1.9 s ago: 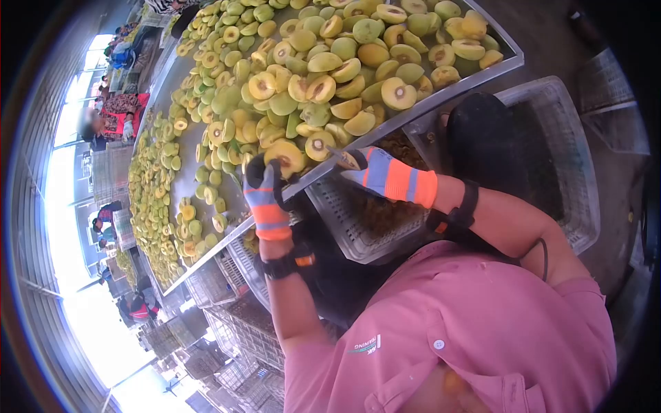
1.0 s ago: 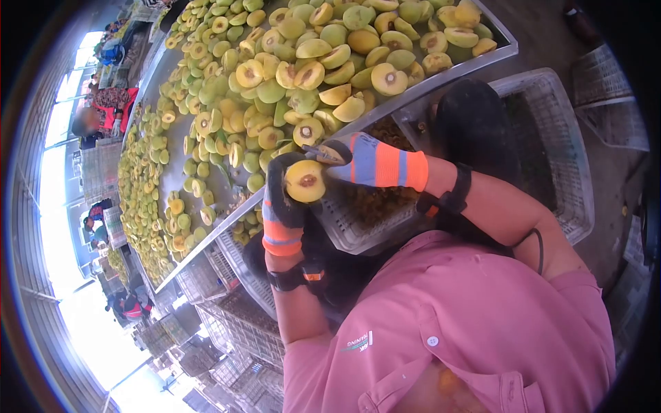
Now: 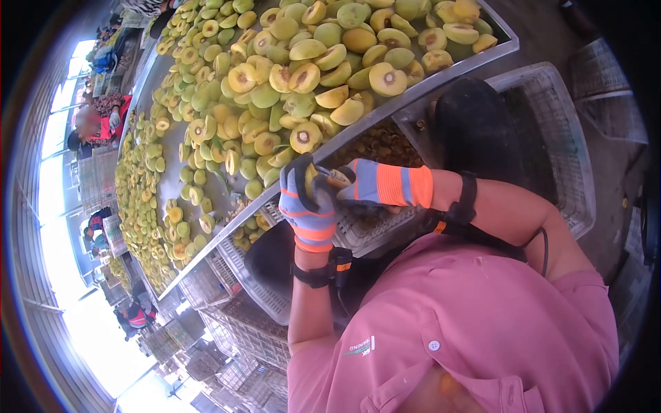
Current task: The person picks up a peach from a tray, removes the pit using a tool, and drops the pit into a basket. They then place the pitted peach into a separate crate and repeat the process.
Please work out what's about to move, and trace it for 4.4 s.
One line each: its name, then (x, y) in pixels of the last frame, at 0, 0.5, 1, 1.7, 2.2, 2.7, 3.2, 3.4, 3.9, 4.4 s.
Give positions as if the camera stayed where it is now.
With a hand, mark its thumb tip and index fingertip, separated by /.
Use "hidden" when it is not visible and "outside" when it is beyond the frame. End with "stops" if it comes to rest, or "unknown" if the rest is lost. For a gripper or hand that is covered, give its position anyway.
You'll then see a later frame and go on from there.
pitting knife with wooden handle: (335, 178) (343, 180) (342, 185) (390, 253) (352, 207) (344, 210) (364, 184) (353, 188) (348, 144) (341, 146)
peach half: (312, 181) (324, 183) (331, 179) (366, 244) (331, 190) (304, 219) hidden hidden hidden hidden
peach half: (306, 137) (306, 137) (306, 137) (306, 137) (306, 137) (306, 137) (306, 137) (307, 135) (320, 157) (326, 171)
left hand: (314, 176)/(309, 158) (326, 176)/(320, 151) (329, 167)/(332, 155) (360, 270)/(364, 240) (323, 189)/(327, 172) (298, 210)/(295, 200) (279, 171)/(256, 159) (313, 138)/(290, 124) (308, 151)/(305, 142) (344, 177)/(315, 143)
right hand: (333, 200)/(341, 199) (338, 201)/(338, 196) (347, 205)/(357, 197) (392, 278)/(387, 284) (364, 229)/(368, 235) (354, 231)/(356, 234) (338, 171)/(342, 181) (349, 204)/(347, 209) (334, 154)/(339, 167) (335, 169)/(340, 159)

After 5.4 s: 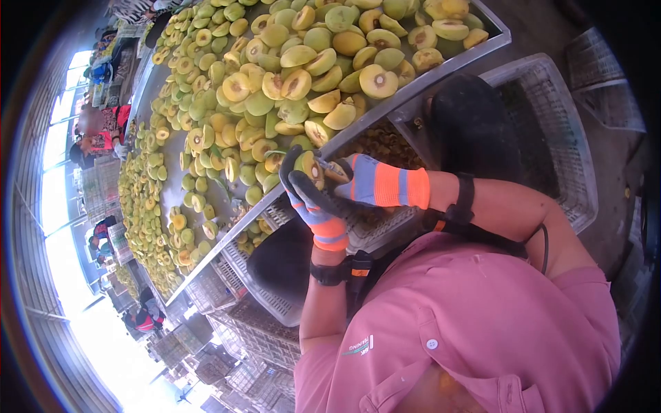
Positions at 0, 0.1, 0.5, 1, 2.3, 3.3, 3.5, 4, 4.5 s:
pitting knife with wooden handle: (333, 170) (333, 170) (333, 172) (337, 180) (350, 237) (336, 178) (335, 162) (339, 183) (342, 161)
peach half: (310, 170) (311, 169) (314, 171) (328, 172) (326, 225) hidden hidden hidden hidden
peach half: (275, 162) (275, 162) (275, 162) (275, 162) (275, 162) (271, 162) (299, 188) (316, 189) (307, 191)
green leaf: hidden hidden hidden hidden (269, 160) (274, 155) (304, 182) hidden hidden
left hand: (291, 176)/(298, 152) (296, 176)/(299, 152) (310, 167)/(306, 151) (320, 163)/(312, 153) (317, 220)/(316, 201) (287, 165)/(258, 148) (307, 201)/(289, 170) (308, 187)/(314, 166) (305, 183)/(281, 174)
right hand: (334, 189)/(336, 186) (335, 190)/(339, 184) (336, 192)/(342, 193) (340, 196)/(345, 185) (371, 259)/(370, 267) (338, 195)/(345, 193) (326, 179)/(320, 174) (336, 199)/(344, 197) (339, 182)/(343, 166)

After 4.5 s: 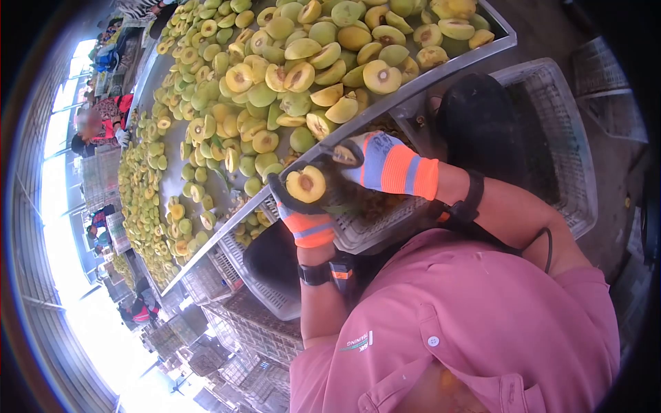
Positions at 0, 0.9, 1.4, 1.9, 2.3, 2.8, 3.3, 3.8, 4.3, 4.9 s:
pitting knife with wooden handle: (342, 155) (337, 173) (340, 180) (343, 188) (346, 192) (345, 197) (356, 201) (340, 157) (330, 167) (332, 161)
peach half: (306, 184) (309, 186) (323, 181) (326, 184) (324, 179) (294, 221) hidden hidden hidden hidden
peach half: (265, 141) (265, 141) (265, 141) (265, 141) (265, 141) (265, 141) (265, 141) (264, 141) (284, 174) (323, 165)
green leaf: hidden (331, 207) (333, 211) (335, 214) (347, 225) (364, 239) hidden hidden hidden hidden
left hand: (304, 175)/(281, 166) (308, 173)/(280, 162) (294, 167)/(316, 163) (321, 157)/(324, 159) (320, 171)/(326, 161) (289, 212)/(294, 206) (212, 238)/(189, 242) (272, 140)/(250, 138) (284, 171)/(272, 154) (311, 158)/(311, 145)
right hand: (338, 175)/(343, 160) (329, 195)/(333, 189) (343, 198)/(347, 196) (352, 212)/(364, 209) (349, 218)/(360, 219) (355, 220)/(361, 220) (369, 208)/(376, 198) (348, 177)/(358, 167) (328, 185)/(323, 179) (338, 178)/(339, 163)

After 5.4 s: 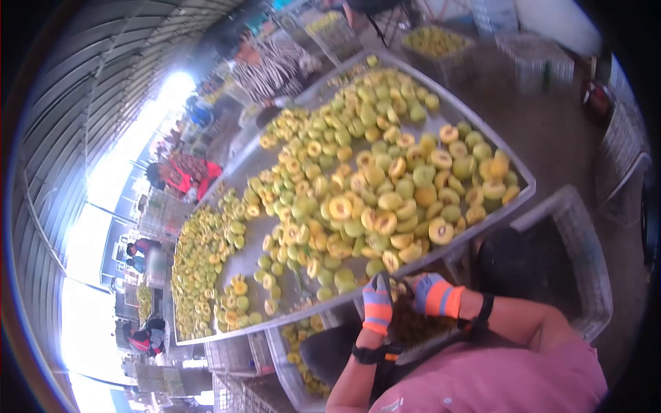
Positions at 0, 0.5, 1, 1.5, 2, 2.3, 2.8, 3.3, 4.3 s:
pitting knife with wooden handle: (404, 287) (408, 299) (430, 332) (410, 306) (405, 293) (404, 295) (410, 288) (398, 299) (401, 300)
peach half: (391, 288) (396, 293) (411, 329) (300, 338) hidden hidden hidden hidden hidden
peach half: hidden hidden hidden (311, 279) (312, 267) (336, 300) (395, 309) (385, 307) (391, 300)
left hand: (381, 275)/(389, 275) (394, 282)/(394, 282) (397, 323)/(401, 315) (313, 322)/(300, 315) (322, 270)/(298, 260) (353, 300)/(317, 278) (390, 314)/(382, 289) (370, 300)/(378, 287) (374, 289)/(384, 284)
right hand: (405, 300)/(403, 288) (402, 314)/(404, 312) (435, 346)/(429, 353) (413, 321)/(418, 311) (399, 303)/(412, 294) (402, 307)/(407, 296) (402, 302)/(400, 300) (400, 311)/(404, 300) (405, 308)/(404, 299)

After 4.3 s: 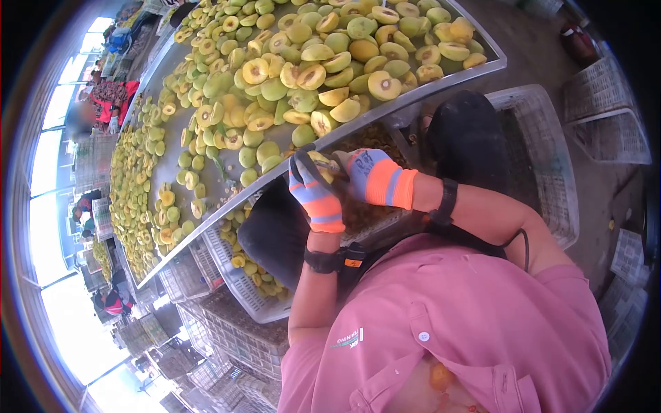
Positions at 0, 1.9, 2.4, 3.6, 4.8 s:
pitting knife with wooden handle: (339, 170) (356, 180) (345, 186) (340, 151) (342, 160)
peach half: (323, 167) (237, 225) hidden hidden hidden
peach half: (260, 121) (260, 121) (263, 118) (315, 155) (322, 149)
left hand: (300, 157)/(313, 149) (240, 218)/(237, 209) (269, 126)/(251, 105) (329, 153)/(305, 137) (324, 151)/(318, 129)
right hand: (345, 180)/(342, 169) (358, 197)/(365, 191) (358, 196)/(359, 186) (344, 169)/(340, 153) (337, 174)/(334, 172)

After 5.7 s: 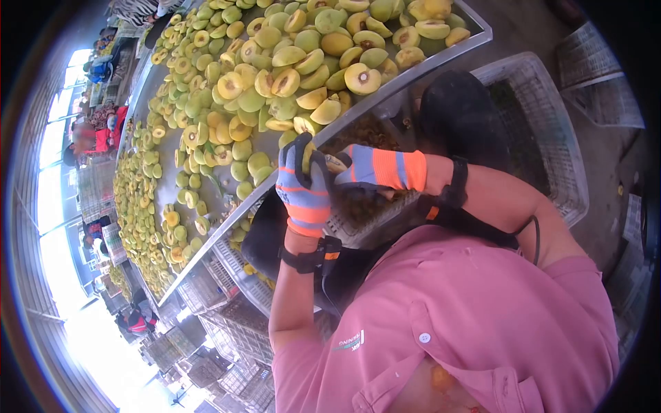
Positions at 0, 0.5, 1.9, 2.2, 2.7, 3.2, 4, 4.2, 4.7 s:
pitting knife with wooden handle: (334, 163) (333, 164) (341, 187) (347, 197) (335, 194) (330, 167) (345, 171) (349, 166) (341, 191)
peach half: (310, 158) (322, 155) (329, 170) (336, 186) (322, 189) (239, 257) hidden hidden hidden
left hand: (314, 160)/(310, 138) (313, 150)/(312, 138) (317, 162)/(324, 156) (333, 171)/(340, 175) (334, 195)/(327, 183) (240, 253)/(232, 245) (238, 126)/(228, 116) (246, 128)/(225, 120) (320, 200)/(310, 187)
right hand: (334, 183)/(343, 187) (335, 183)/(336, 177) (342, 211)/(344, 215) (350, 219)/(347, 224) (338, 219)/(341, 224) (327, 176)/(334, 185) (329, 169)/(329, 181) (334, 168)/(327, 176) (345, 200)/(344, 207)

